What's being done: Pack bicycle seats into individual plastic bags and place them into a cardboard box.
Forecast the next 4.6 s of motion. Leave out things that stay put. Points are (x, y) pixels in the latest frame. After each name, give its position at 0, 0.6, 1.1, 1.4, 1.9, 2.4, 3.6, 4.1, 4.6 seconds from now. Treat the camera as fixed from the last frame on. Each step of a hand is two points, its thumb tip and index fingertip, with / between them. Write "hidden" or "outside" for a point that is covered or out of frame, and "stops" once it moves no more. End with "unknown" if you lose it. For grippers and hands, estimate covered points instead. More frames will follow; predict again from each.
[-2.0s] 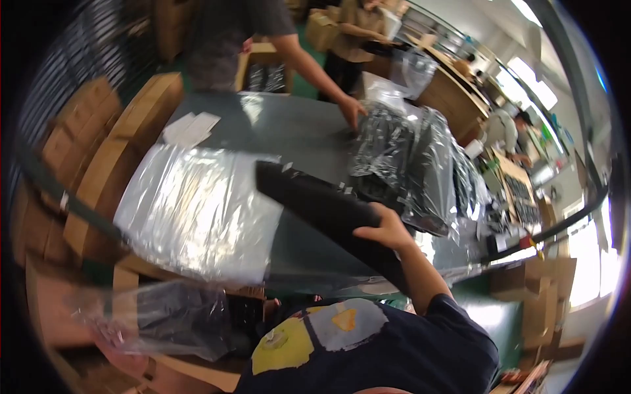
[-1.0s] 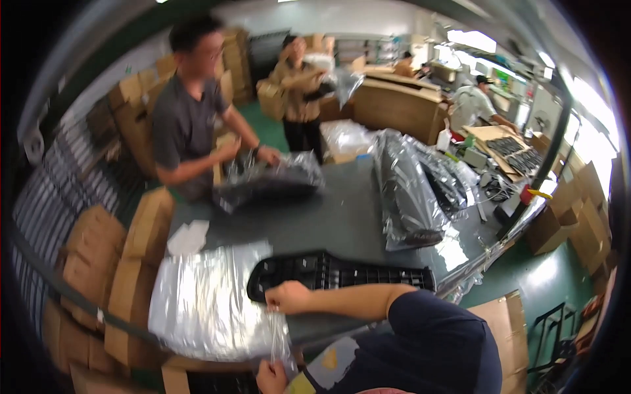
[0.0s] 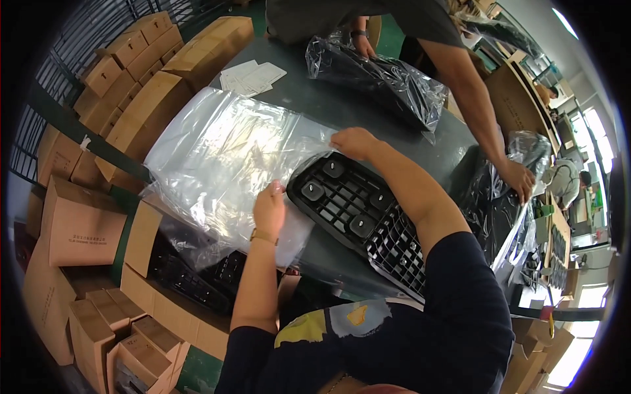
black bicycle seat: (367, 219) (367, 219) (386, 204) (387, 217) (389, 221) (399, 228) (403, 174) stops
clear plastic bag: (242, 192) (254, 192) (356, 125) (398, 166) (414, 221) (414, 232) (402, 165) stops
black bicycle seat: hidden hidden hidden hidden hidden hidden (221, 257) (223, 262) (233, 282)
left hand: (276, 183)/(280, 190) (295, 195)/(291, 208) (353, 153)/(343, 163) (381, 188)/(392, 172) (351, 316)/(377, 323) (365, 342)/(379, 337) (233, 286)/(232, 291) (223, 282)/(220, 287) (224, 305)/(223, 298)
right hand: (331, 145)/(335, 146) (343, 160)/(347, 160) (410, 121)/(416, 128) (440, 204)/(435, 202) (382, 318)/(386, 308) (368, 325)/(379, 309) (349, 282)/(348, 278) (350, 285)/(349, 285) (297, 306)/(288, 269)

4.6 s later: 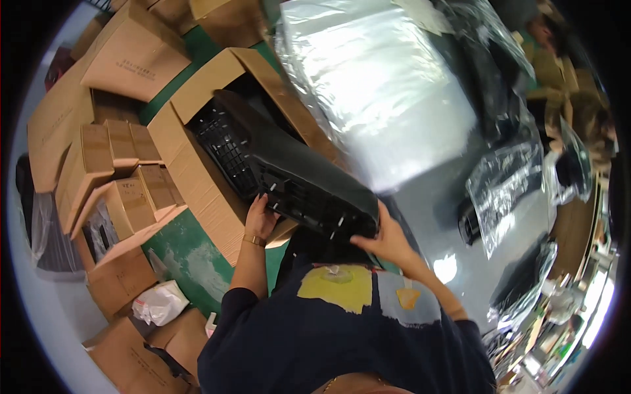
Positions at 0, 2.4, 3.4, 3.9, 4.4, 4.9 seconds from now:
black bicycle seat: (301, 177) (420, 218) (435, 236) (418, 190) stops
clear plastic bag: hidden hidden (381, 87) (373, 82) (376, 105) (369, 86)
left hand: (264, 195)/(268, 187) (452, 254)/(458, 239) (398, 99)/(391, 110) (362, 94)/(365, 97) (350, 101)/(352, 110) (321, 101)/(315, 105)
right hand: (358, 238)/(372, 197) (438, 267)/(439, 246) (439, 295)/(437, 277) (444, 214)/(451, 203) (423, 156)/(430, 159) (469, 80)/(464, 79)

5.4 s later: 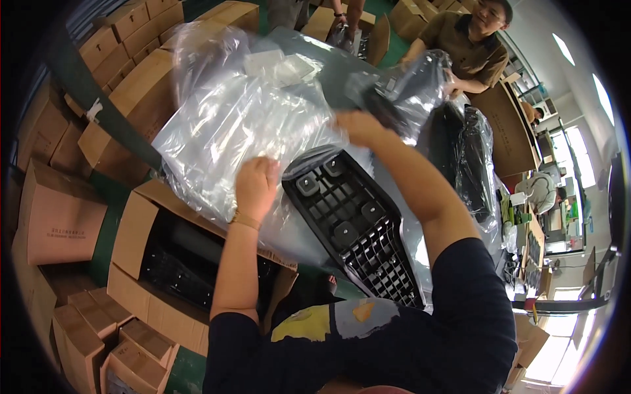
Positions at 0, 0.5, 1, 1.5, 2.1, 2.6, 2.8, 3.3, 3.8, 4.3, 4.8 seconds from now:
black bicycle seat: (355, 225) (355, 225) (397, 234) (387, 234) (429, 238) (436, 181) stops
clear plastic bag: (251, 108) (311, 146) (387, 148) (397, 232) (430, 234) (439, 162) stops
black bicycle seat: (177, 281) (177, 281) (177, 281) (177, 281) (177, 281) (177, 281) (177, 281) (185, 291) (174, 297) (239, 312) (287, 324)
left hand: (273, 169)/(266, 166) (305, 184)/(290, 172) (402, 189)/(410, 180) (375, 325)/(391, 321) (417, 334)/(422, 337) (332, 279)/(338, 274) (255, 284)/(253, 281) (237, 315)/(235, 321) (244, 303)/(240, 299) (202, 316)/(211, 295) (211, 308)/(217, 278)
right hand: (325, 129)/(328, 127) (366, 153)/(366, 147) (441, 191)/(433, 194) (392, 315)/(393, 306) (397, 316)/(394, 311) (408, 247)/(402, 243) (365, 256)/(362, 251) (382, 252)/(380, 252) (251, 297)/(246, 274) (328, 301)/(293, 282) (406, 280)/(423, 255)

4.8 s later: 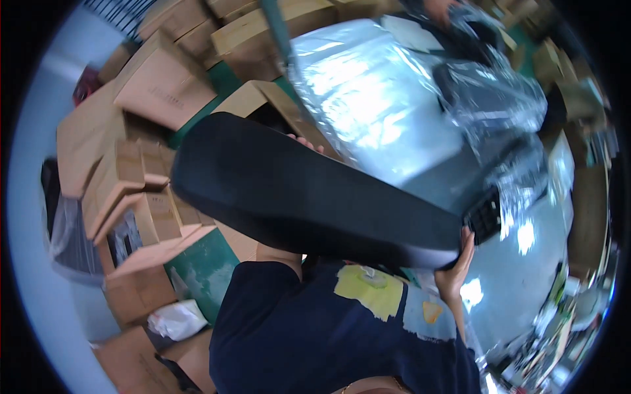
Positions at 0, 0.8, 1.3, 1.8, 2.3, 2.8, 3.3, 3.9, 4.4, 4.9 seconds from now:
black bicycle seat: (311, 197) (391, 236) (382, 205) (427, 219) (456, 229) (445, 232) (445, 234) (445, 232) (431, 223) (441, 201)
left hand: (257, 160)/(278, 139) (282, 140)/(311, 143) (346, 145)/(370, 142) (380, 184)/(395, 193) (419, 204)/(420, 208) (410, 141)/(404, 136) (405, 135)/(398, 129) (400, 133)/(388, 128) (330, 110)/(335, 116) (387, 174)/(384, 169)
right hand: (442, 258)/(470, 231) (460, 278)/(489, 253) (455, 296)/(479, 267) (446, 254)/(453, 235) (472, 251)/(464, 249) (458, 267)/(452, 270) (459, 266)/(452, 269) (459, 264)/(451, 267) (458, 243)/(453, 246) (397, 166)/(398, 137)

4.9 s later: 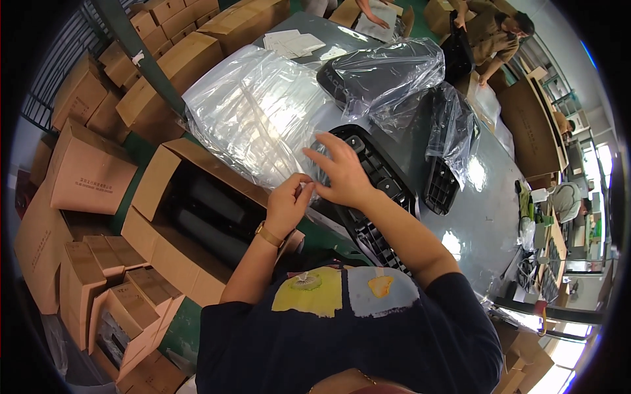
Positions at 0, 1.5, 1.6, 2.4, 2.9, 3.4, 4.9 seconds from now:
black bicycle seat: (373, 202) (373, 202) (373, 202) (425, 180) (405, 187) (400, 183) (416, 168)
clear plastic bag: (266, 128) (275, 124) (277, 120) (435, 82) (428, 138) (425, 157) (434, 157)
left hand: (313, 187)/(308, 183) (303, 175)/(290, 168) (289, 168)/(274, 159) (427, 111)/(417, 84) (392, 148)/(401, 122) (369, 194)/(387, 181) (367, 230)/(375, 217)
right hand: (319, 177)/(310, 151) (346, 140)/(356, 141) (341, 124)/(350, 124) (483, 110)/(478, 116) (455, 163)/(455, 159) (429, 228)/(431, 222) (393, 241)/(404, 221)

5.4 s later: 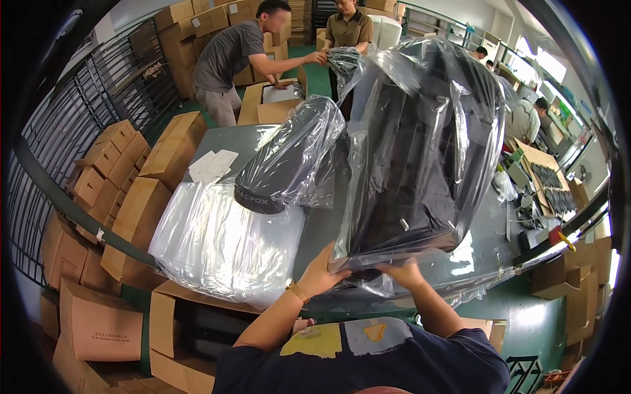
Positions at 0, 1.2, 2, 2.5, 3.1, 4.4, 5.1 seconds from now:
black bicycle seat: (419, 167) (304, 286) (324, 291) (317, 250) (412, 196) (410, 223) (389, 208)
clear plastic bag: (416, 158) (283, 280) (297, 279) (305, 241) (388, 182) (405, 219) (385, 209)
left hand: (344, 275)/(341, 247) (299, 309)/(290, 295) (303, 316)/(290, 297) (310, 291)/(310, 280) (356, 229)/(359, 212) (321, 173)/(361, 182) (300, 256)/(304, 253)
right hand: (381, 264)/(384, 250) (298, 243)/(283, 222) (336, 273)/(330, 254) (410, 320)/(397, 304) (448, 265)/(447, 245) (463, 291)/(460, 252) (423, 215)/(407, 223)

